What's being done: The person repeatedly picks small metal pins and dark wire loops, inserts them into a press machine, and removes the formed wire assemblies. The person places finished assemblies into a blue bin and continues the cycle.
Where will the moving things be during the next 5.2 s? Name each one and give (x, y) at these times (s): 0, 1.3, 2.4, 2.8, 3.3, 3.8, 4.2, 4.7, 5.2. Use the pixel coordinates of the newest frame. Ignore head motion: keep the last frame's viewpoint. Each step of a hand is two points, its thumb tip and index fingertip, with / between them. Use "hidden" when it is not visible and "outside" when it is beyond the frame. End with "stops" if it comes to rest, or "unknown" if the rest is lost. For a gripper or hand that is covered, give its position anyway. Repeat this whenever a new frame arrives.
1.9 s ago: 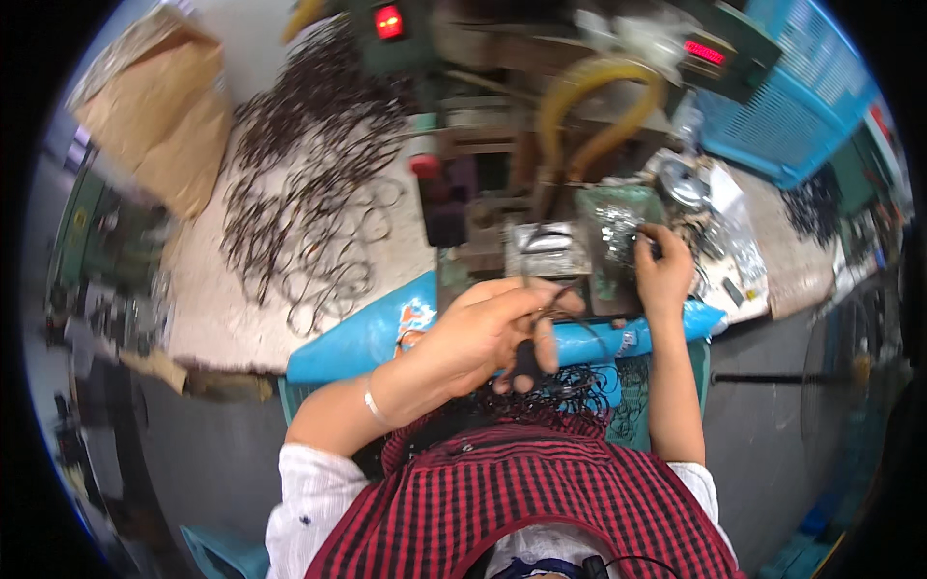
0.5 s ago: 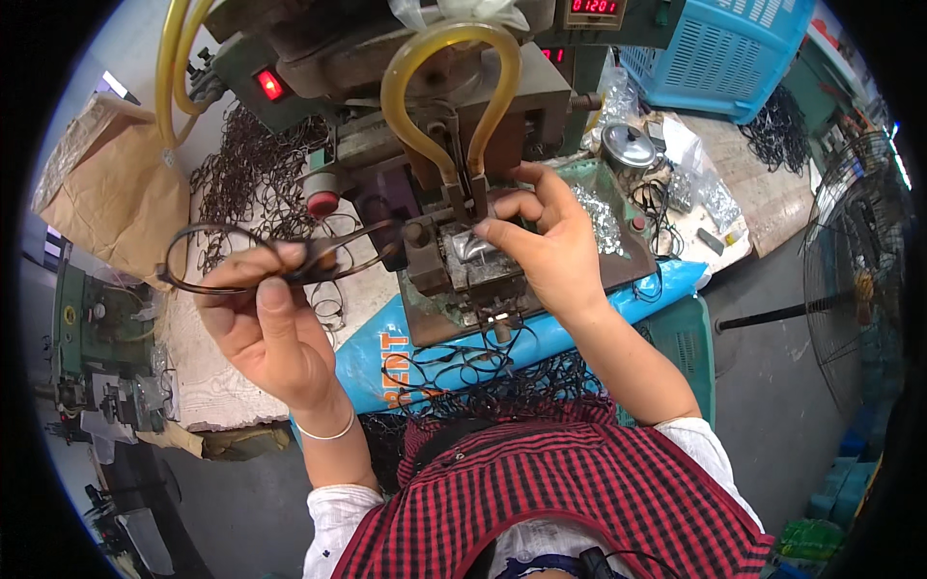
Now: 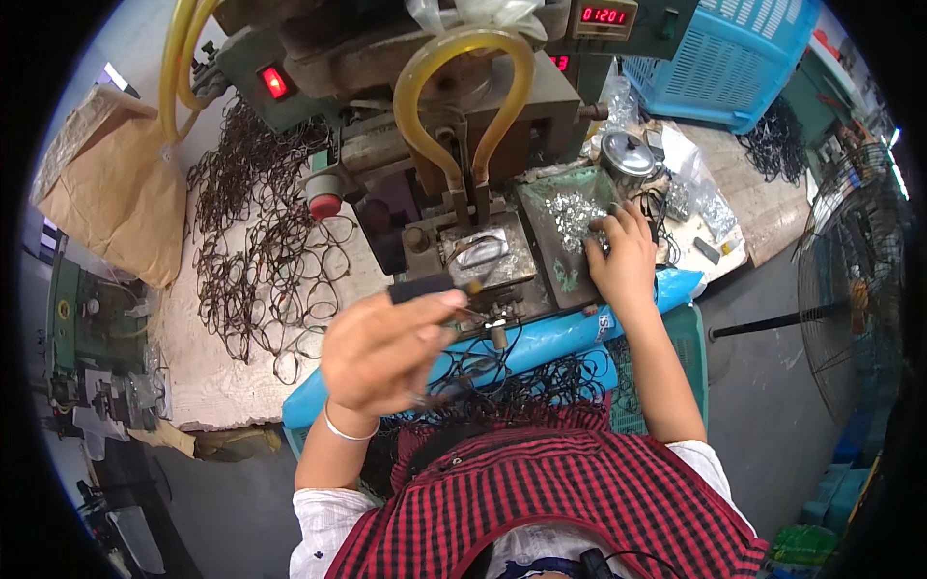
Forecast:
dark eyeglass frame: (475, 307) (494, 307) hidden hidden hidden hidden hidden hidden hidden
dark eyeglass frame: hidden (302, 280) (510, 304) (516, 301) (496, 303) (496, 303) hidden hidden hidden
dark eyeglass frame: hidden hidden hidden hidden hidden (299, 262) (283, 201) (503, 304) (501, 306)
left hand: (438, 325)/(431, 329) (304, 264)/(300, 262) (477, 330)/(467, 341) (482, 355)/(487, 343) (311, 220)/(310, 210) (290, 252)/(300, 249) (304, 221)/(274, 211) (485, 332)/(482, 336) (471, 349)/(476, 341)
right hand: (596, 239)/(603, 224) (550, 232)/(548, 213) (594, 228)/(599, 220) (593, 218)/(595, 208) (579, 205)/(579, 196) (531, 227)/(532, 203) (475, 242)/(494, 175) (588, 230)/(595, 220) (574, 210)/(571, 195)

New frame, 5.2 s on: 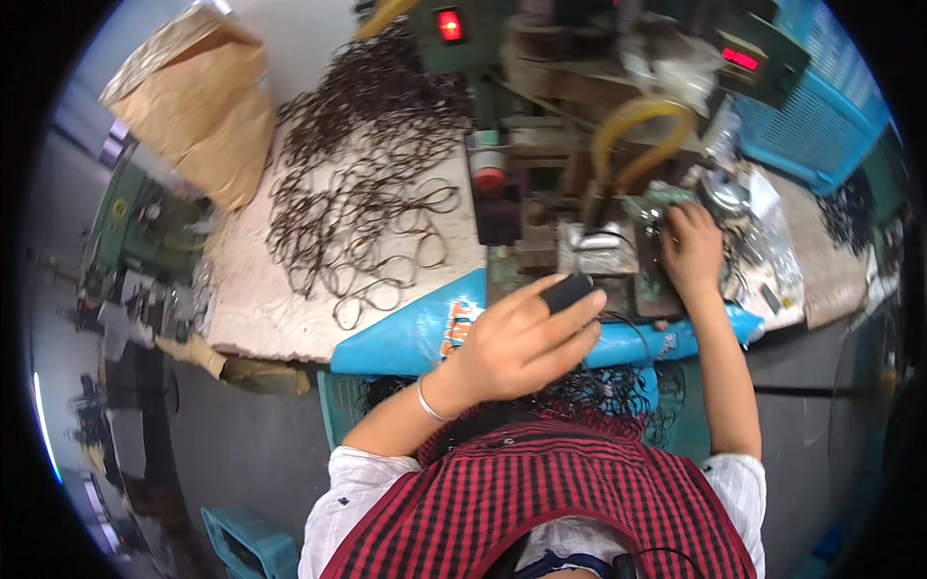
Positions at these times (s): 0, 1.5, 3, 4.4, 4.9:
dark eyeglass frame: hidden (430, 247) (588, 300) hidden hidden
dark eyeglass frame: hidden hidden (414, 241) (602, 292) (597, 289)
left hand: (566, 328)/(575, 321) (486, 244)/(472, 240) (414, 248)/(416, 237) (588, 286)/(616, 299) outside
right hand: (670, 230)/(670, 215) (636, 247)/(645, 207) (687, 260)/(690, 252) (685, 240)/(686, 231) (671, 228)/(675, 221)

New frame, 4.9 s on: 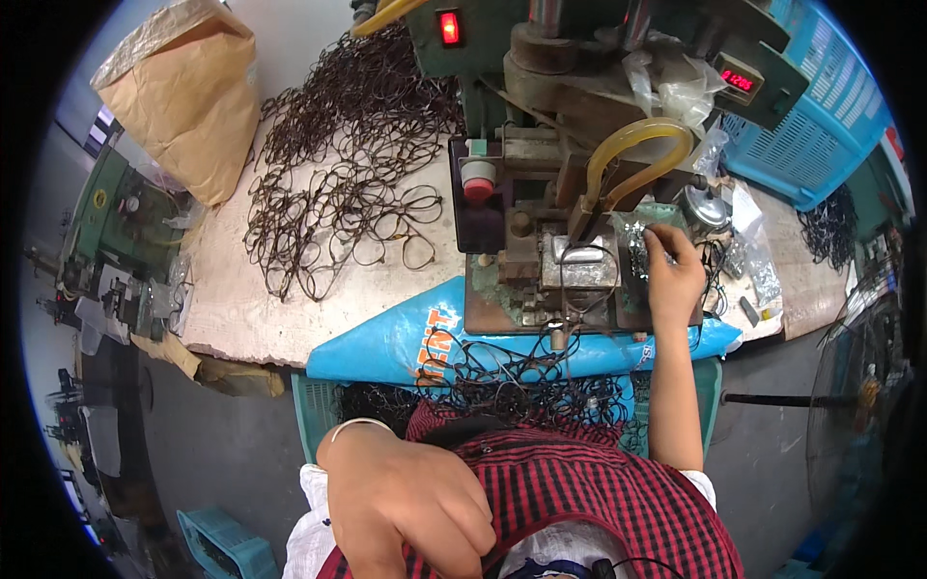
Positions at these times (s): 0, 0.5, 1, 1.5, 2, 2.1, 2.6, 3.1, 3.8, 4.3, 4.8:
dark eyeglass frame: hidden hidden (422, 161) (588, 311) (580, 304) (574, 305) (574, 305) (574, 305) hidden hidden hidden
dark eyeglass frame: hidden hidden hidden hidden hidden hidden hidden (394, 264) (413, 211) (448, 157) (584, 305)
left hand: outside (354, 235)/(364, 231) (427, 194)/(395, 184) (558, 325)/(542, 334) (557, 346)/(565, 336) (499, 335)/(510, 321) (418, 228)/(397, 230) (393, 233)/(395, 231) (409, 234)/(378, 215) (457, 166)/(436, 145) (570, 333)/(558, 344)
right hand: (651, 240)/(655, 233) (614, 243)/(613, 224) (585, 239)/(609, 188) (660, 277)/(667, 266) (629, 229)/(636, 224) (635, 242)/(642, 238) (648, 256)/(652, 244) (592, 238)/(604, 202) (592, 233)/(594, 219) (580, 246)/(617, 193) (658, 282)/(666, 281)

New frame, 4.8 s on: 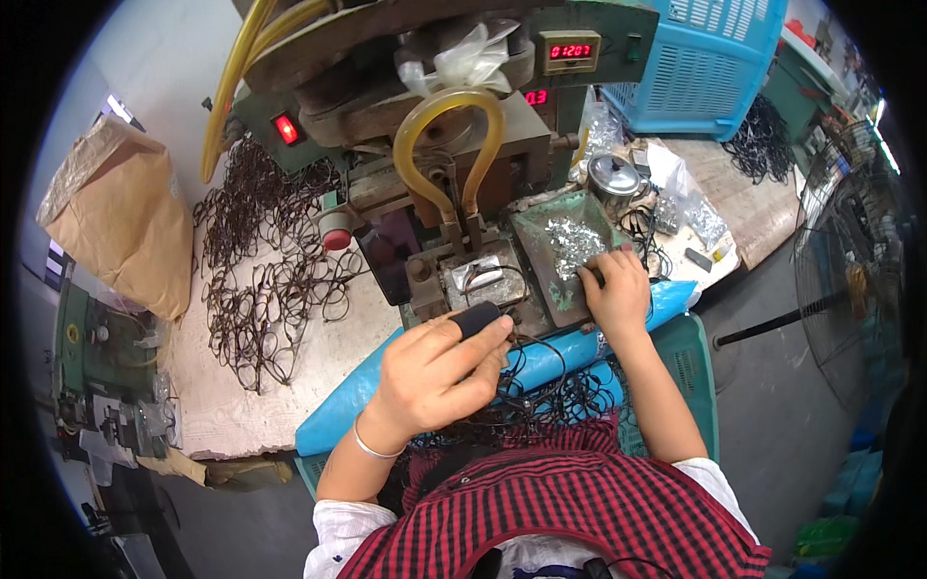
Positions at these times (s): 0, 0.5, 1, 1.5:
left hand: (493, 351)/(480, 366) (485, 348)/(478, 349) (443, 439)/(429, 423) (345, 280)/(347, 263)
right hand: (589, 269)/(596, 265) (568, 237)/(568, 225) (582, 242)/(584, 229) (492, 259)/(498, 211)

